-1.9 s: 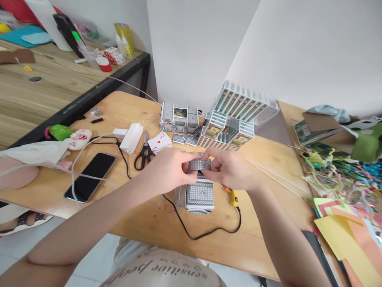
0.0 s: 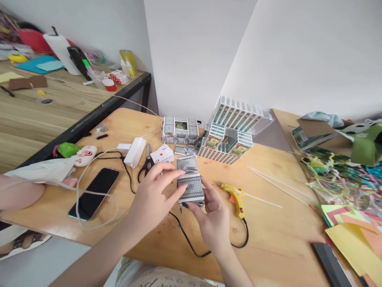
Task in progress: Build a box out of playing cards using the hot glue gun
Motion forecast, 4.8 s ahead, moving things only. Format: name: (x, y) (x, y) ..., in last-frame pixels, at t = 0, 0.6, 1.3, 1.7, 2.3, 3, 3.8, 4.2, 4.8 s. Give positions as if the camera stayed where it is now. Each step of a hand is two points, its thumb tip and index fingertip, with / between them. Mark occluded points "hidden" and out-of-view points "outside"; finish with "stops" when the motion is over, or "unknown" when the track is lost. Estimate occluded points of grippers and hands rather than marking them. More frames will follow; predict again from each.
partly built gray playing-card box: (190, 186) (195, 179) stops
left hand: (182, 183)/(185, 174) (186, 194)/(189, 181) (185, 199)/(187, 180) (183, 201)/(185, 181) (183, 200)/(186, 180) (186, 199)/(188, 182) (184, 199)/(187, 183) (184, 201)/(188, 191) (184, 200)/(186, 195)

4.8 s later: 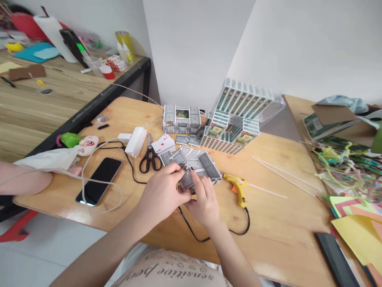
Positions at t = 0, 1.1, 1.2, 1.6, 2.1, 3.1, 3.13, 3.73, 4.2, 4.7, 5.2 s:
small curved playing-card piece: (187, 179) (189, 176) (189, 176) (189, 176) (187, 177) (189, 175) (189, 175) (195, 173) (194, 173) (193, 174) (191, 175)
left hand: (184, 189)/(185, 184) (186, 184)/(186, 181) (186, 184)/(186, 182) (185, 184)/(186, 175) (184, 185)/(180, 180) (187, 180)/(181, 183) (188, 180)/(182, 183) (191, 178)/(197, 165) (184, 182)/(191, 167) (183, 180)/(187, 175) (183, 181)/(188, 180)
right hand: (187, 189)/(190, 170) (187, 185)/(194, 167) (188, 186)/(194, 168) (188, 186)/(194, 167) (186, 188)/(191, 169) (184, 187)/(192, 167) (185, 186)/(193, 167) (200, 186)/(199, 162) (200, 185)/(197, 169) (196, 183)/(192, 171) (195, 183)/(191, 171)

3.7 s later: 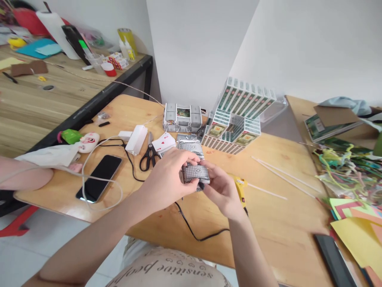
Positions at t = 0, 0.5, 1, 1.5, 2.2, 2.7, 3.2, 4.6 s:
partly built gray playing-card box: (192, 163) (194, 163) (192, 163) (191, 164) (190, 163) (190, 163) (189, 162) (182, 163)
small curved playing-card piece: (195, 172) (195, 172) (193, 172) (192, 174) (190, 172) (190, 173) (189, 172) (177, 164)
left hand: (191, 177)/(198, 164) (184, 181)/(192, 165) (183, 179)/(188, 174) (183, 179)/(188, 179) (182, 176)/(190, 171) (183, 176)/(190, 174) (182, 174)/(189, 170) (177, 167)/(179, 163)
right hand: (200, 185)/(199, 161) (200, 184)/(198, 167) (196, 182)/(193, 169) (195, 182)/(192, 169) (196, 181)/(194, 171) (196, 181)/(191, 174) (196, 179)/(192, 170) (201, 190)/(201, 181)

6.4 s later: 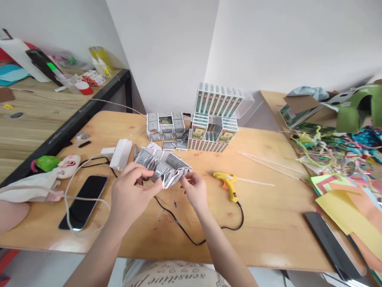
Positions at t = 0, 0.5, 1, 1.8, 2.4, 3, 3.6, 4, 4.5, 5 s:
yellow hot glue gun: (227, 181) (227, 179) (239, 169) (224, 160) (218, 162) (217, 163) (218, 161) (217, 160) (218, 161) (217, 165)
partly built gray playing-card box: (165, 166) (171, 161) (177, 154) stops
small curved playing-card piece: (157, 174) (163, 167) (172, 159) stops
left hand: (155, 177)/(153, 178) (166, 166)/(162, 168) (176, 158)/(173, 159) stops
right hand: (180, 176)/(181, 178) (224, 186)/(236, 187) (228, 178)/(241, 179) (225, 170)/(226, 173) (223, 173)/(222, 171) (225, 176)/(223, 177) (219, 169)/(223, 171) (220, 169)/(223, 168) (225, 173)/(223, 168) (229, 178)/(224, 178)

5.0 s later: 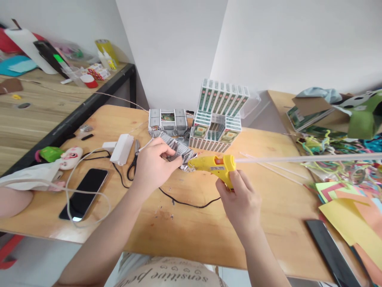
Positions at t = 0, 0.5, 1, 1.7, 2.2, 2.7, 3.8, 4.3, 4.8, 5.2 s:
yellow hot glue gun: (217, 166) (216, 175) (221, 163) (218, 167) (219, 166) (243, 169) (201, 158) (198, 162) stops
partly built gray playing-card box: (179, 151) (180, 152) (179, 153) (179, 152) (179, 151) (179, 167) hidden hidden (170, 188) (170, 188)
small curved playing-card piece: (173, 157) (172, 157) (173, 157) (173, 158) (173, 157) (169, 159) hidden hidden (166, 181) (166, 181)
right hand: (229, 179)/(223, 180) (220, 184)/(223, 185) (222, 173)/(225, 171) (226, 180)/(225, 180) (224, 179)/(225, 181) (230, 180)/(248, 192) (209, 170)/(212, 167) (207, 171)/(208, 169) (211, 175)/(208, 171) (213, 177)/(208, 172)

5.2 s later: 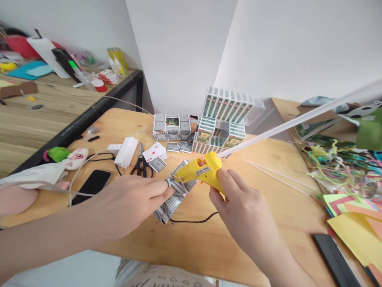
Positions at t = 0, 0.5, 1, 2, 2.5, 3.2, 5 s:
yellow hot glue gun: (203, 171) (204, 172) (205, 173) (202, 176) (203, 175) (211, 170) (238, 194)
right hand: (218, 184)/(213, 179) (219, 185)/(214, 180) (222, 186)/(216, 182) (211, 186)/(216, 178) (226, 184)/(219, 179) (233, 181)/(230, 181) (233, 208)/(244, 214)

